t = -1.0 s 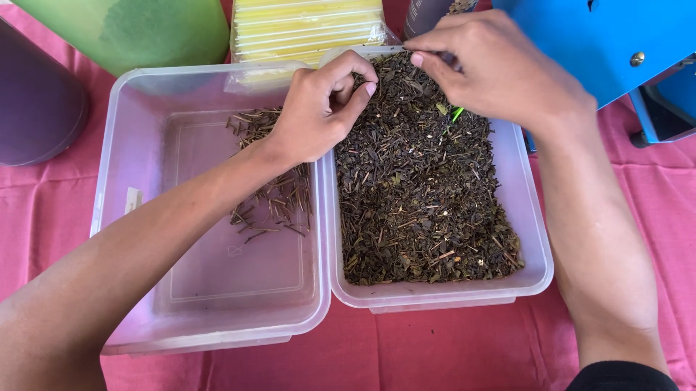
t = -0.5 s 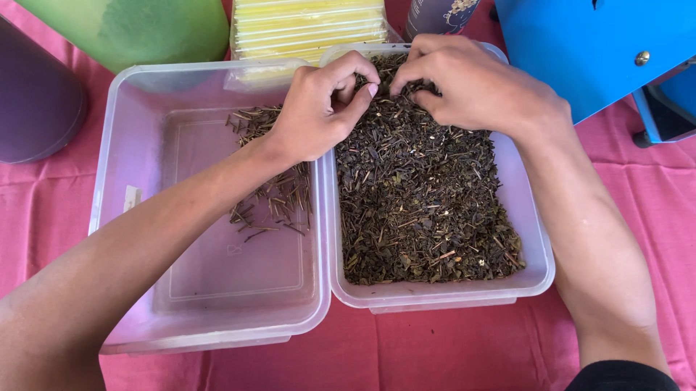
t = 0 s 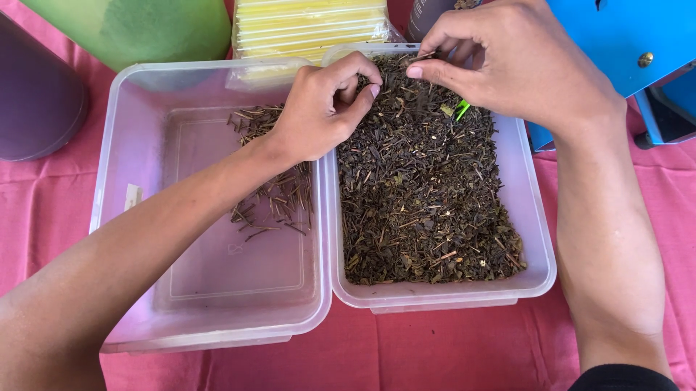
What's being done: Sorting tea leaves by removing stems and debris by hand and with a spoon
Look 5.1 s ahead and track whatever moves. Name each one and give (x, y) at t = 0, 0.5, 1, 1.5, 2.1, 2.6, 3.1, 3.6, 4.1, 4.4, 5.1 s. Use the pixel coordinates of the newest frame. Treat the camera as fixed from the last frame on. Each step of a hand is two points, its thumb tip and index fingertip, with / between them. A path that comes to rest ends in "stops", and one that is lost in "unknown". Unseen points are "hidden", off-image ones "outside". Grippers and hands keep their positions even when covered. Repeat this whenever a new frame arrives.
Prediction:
pinch of dried tea leaves and stems: (426, 56) (407, 99) (429, 81) (440, 92) hidden hidden (424, 75) (424, 90) (395, 122) (414, 83) (432, 85)
left hand: (376, 88)/(376, 90) (375, 89)/(377, 89) (375, 89)/(375, 91) (375, 90)/(377, 91) (376, 90)/(375, 92) (375, 91)/(375, 92) (376, 91)/(376, 92) (375, 92)/(378, 92) (364, 78)/(370, 76) (369, 82)/(373, 82) (371, 81)/(374, 84)
right hand: (411, 77)/(426, 64) (385, 133)/(382, 79) (423, 97)/(403, 80) (464, 95)/(409, 92) (456, 130)/(425, 90) (445, 123)/(431, 126) (402, 92)/(402, 56) (406, 107)/(390, 97) (380, 149)/(362, 120) (411, 97)/(396, 83) (433, 93)/(413, 83)

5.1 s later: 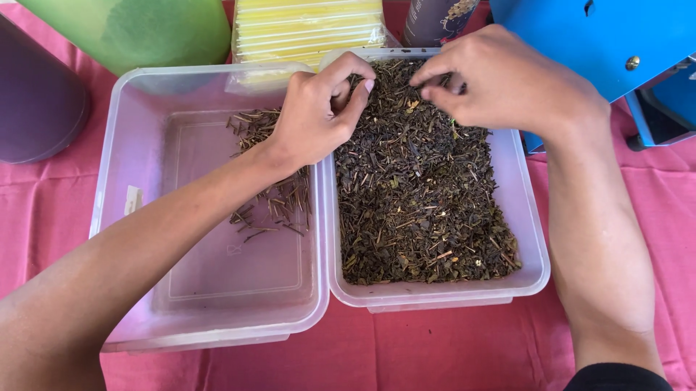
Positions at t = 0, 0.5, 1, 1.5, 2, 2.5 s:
right hand: (428, 95)/(408, 86) (419, 95)/(420, 91) (436, 91)/(423, 94) (452, 118)/(441, 128) (460, 99)/(446, 102) (430, 92)/(416, 83)

